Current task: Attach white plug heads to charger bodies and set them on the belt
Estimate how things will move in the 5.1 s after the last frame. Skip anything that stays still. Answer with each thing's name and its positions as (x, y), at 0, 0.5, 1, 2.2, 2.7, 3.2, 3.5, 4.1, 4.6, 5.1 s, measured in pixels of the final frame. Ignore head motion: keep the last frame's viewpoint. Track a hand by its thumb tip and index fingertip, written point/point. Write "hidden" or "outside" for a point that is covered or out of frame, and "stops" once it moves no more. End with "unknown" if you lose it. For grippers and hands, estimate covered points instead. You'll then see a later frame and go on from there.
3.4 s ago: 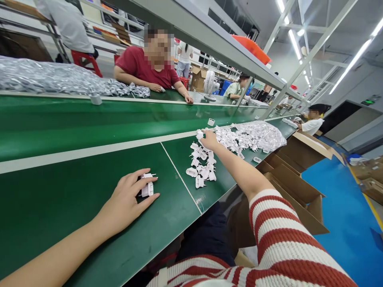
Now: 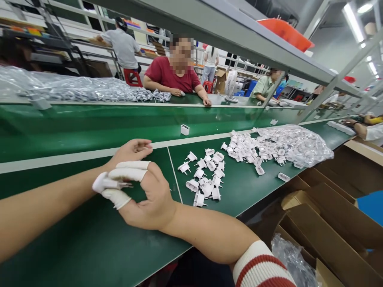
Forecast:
white two-pin plug head: (105, 183) (127, 168) (115, 183) (99, 202) (102, 202) (101, 204) (106, 202) (105, 203) (111, 199) (81, 187)
white charger body: (185, 129) (177, 129) (95, 164) (104, 207) (105, 208) (108, 207) (109, 207) (102, 210) (96, 212) (73, 207)
left hand: (160, 143)/(154, 139) (184, 134)/(175, 127) (112, 166)/(100, 163) (112, 209)/(123, 199) (112, 209)/(123, 200) (111, 209)/(122, 201) (111, 209)/(121, 200) (112, 209)/(119, 202) (118, 206)/(121, 199) (94, 198)/(111, 190)
right hand: (104, 191)/(103, 176) (124, 173)/(126, 159) (118, 181)/(118, 173) (109, 199)/(95, 197) (115, 195)/(100, 197) (113, 196)/(97, 200) (118, 195)/(103, 198) (114, 196)/(106, 200) (118, 195)/(108, 191) (95, 215)/(86, 184)

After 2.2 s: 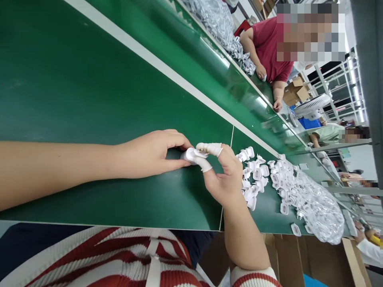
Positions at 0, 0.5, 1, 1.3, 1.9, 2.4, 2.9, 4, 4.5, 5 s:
white two-pin plug head: (194, 154) (192, 154) (192, 154) (191, 154) (191, 155) (192, 152) (196, 131) (202, 136) (201, 132) (195, 133)
white charger body: (187, 156) (185, 156) (186, 157) (186, 156) (185, 155) (186, 156) (194, 150) (194, 156) (195, 147) (191, 147)
left hand: (192, 163)/(192, 155) (190, 162)/(190, 156) (190, 163)/(191, 156) (191, 162)/(190, 155) (193, 164)/(189, 156) (197, 165)/(191, 154) (204, 153)/(198, 145) (198, 146)/(203, 145) (197, 144)/(197, 134) (195, 144)/(201, 137)
right hand: (199, 156)/(197, 149) (202, 155)/(196, 150) (201, 155)/(194, 150) (202, 156)/(194, 150) (198, 153)/(195, 153) (198, 152)/(196, 144) (189, 164)/(207, 136) (198, 163)/(213, 143) (194, 154)/(205, 134) (187, 157)/(203, 133)

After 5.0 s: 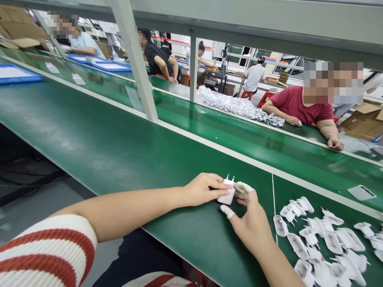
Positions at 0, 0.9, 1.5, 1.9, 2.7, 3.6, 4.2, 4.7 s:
white two-pin plug head: (229, 183) (230, 183) (231, 187) (232, 174) (203, 172) (214, 184) (228, 134) (217, 125)
white two-pin plug head: hidden hidden hidden hidden hidden hidden (243, 200) (272, 221)
white charger body: (226, 195) (242, 195) (236, 202) (230, 188) (210, 188) (221, 194) (227, 139) (213, 131)
white charger body: (361, 192) (361, 192) (361, 192) (361, 192) (361, 192) (361, 192) (361, 192) (266, 153)
left hand: (230, 192)/(234, 187) (226, 196)/(230, 193) (228, 197)/(228, 193) (227, 211)/(239, 184) (228, 208)/(236, 181) (232, 198)/(229, 187) (217, 139)/(212, 135) (267, 162)/(261, 148)
right hand: (225, 205)/(236, 183) (230, 205)/(239, 189) (223, 213)/(240, 204) (233, 203)/(241, 182) (232, 197)/(242, 181) (234, 199)/(239, 184) (246, 205)/(237, 189) (285, 223)/(273, 212)

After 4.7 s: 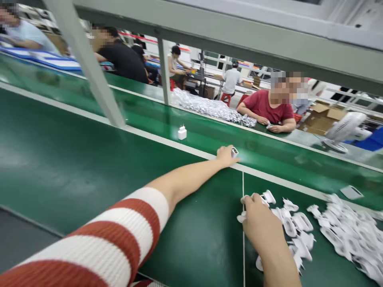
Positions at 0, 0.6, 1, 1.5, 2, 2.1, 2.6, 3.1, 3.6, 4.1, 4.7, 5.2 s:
white two-pin plug head: (242, 217) (217, 214) (211, 204) (208, 191) (209, 192) (209, 195) (208, 194) (200, 201) (198, 201) (195, 202) (206, 216) (187, 173)
white charger body: (235, 152) (200, 191) (202, 202) (199, 204) (201, 209) (200, 207) (201, 204) (198, 204) (195, 204) (194, 205) (201, 218) (187, 175)
white two-pin plug head: hidden hidden hidden hidden hidden hidden hidden hidden hidden hidden (248, 205) (249, 195)
left hand: (240, 160)/(235, 147) (213, 193)/(208, 180) (210, 212)/(210, 193) (209, 217)/(205, 200) (207, 223)/(208, 207) (207, 221)/(208, 203) (204, 219)/(212, 197) (206, 212)/(207, 207) (206, 211)/(206, 206) (205, 211)/(205, 206) (209, 215)/(209, 202) (214, 176)/(209, 168)
right hand: (253, 216)/(244, 208) (226, 191)/(226, 183) (219, 189)/(220, 183) (217, 191)/(219, 189) (214, 195)/(221, 181) (209, 199)/(218, 182) (211, 196)/(217, 187) (207, 201)/(204, 193) (203, 201)/(201, 195) (205, 200)/(201, 196) (208, 205)/(205, 195) (255, 194)/(254, 183)

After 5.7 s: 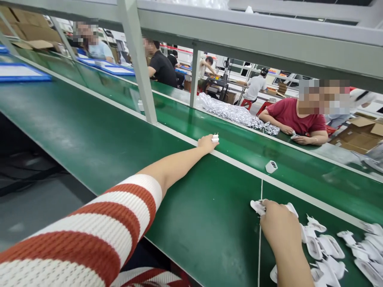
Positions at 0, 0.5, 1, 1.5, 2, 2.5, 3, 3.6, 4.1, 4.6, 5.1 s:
white two-pin plug head: (215, 136) (227, 147) (227, 147) (227, 147) (227, 147) hidden hidden hidden hidden hidden hidden
white charger body: (215, 140) (225, 151) (225, 151) (225, 151) (225, 151) (225, 151) hidden hidden hidden hidden hidden
white charger body: (271, 167) (271, 167) (256, 171) (225, 204) (214, 197) (212, 197) stops
white two-pin plug head: (258, 207) (241, 217) (257, 197) (236, 197) (223, 199) stops
left hand: (219, 143)/(214, 139) (255, 165)/(248, 155) (248, 171)/(245, 171) (221, 212)/(226, 199) (223, 209)/(226, 205) (223, 207)/(225, 205) (223, 208)/(223, 206) stops
right hand: (270, 215)/(260, 206) (250, 231)/(241, 221) (255, 200)/(252, 192) (235, 198)/(236, 193) (232, 204)/(226, 194) (231, 202)/(226, 197) (230, 202)/(225, 198) (234, 206)/(226, 200) (227, 201)/(223, 195) stops

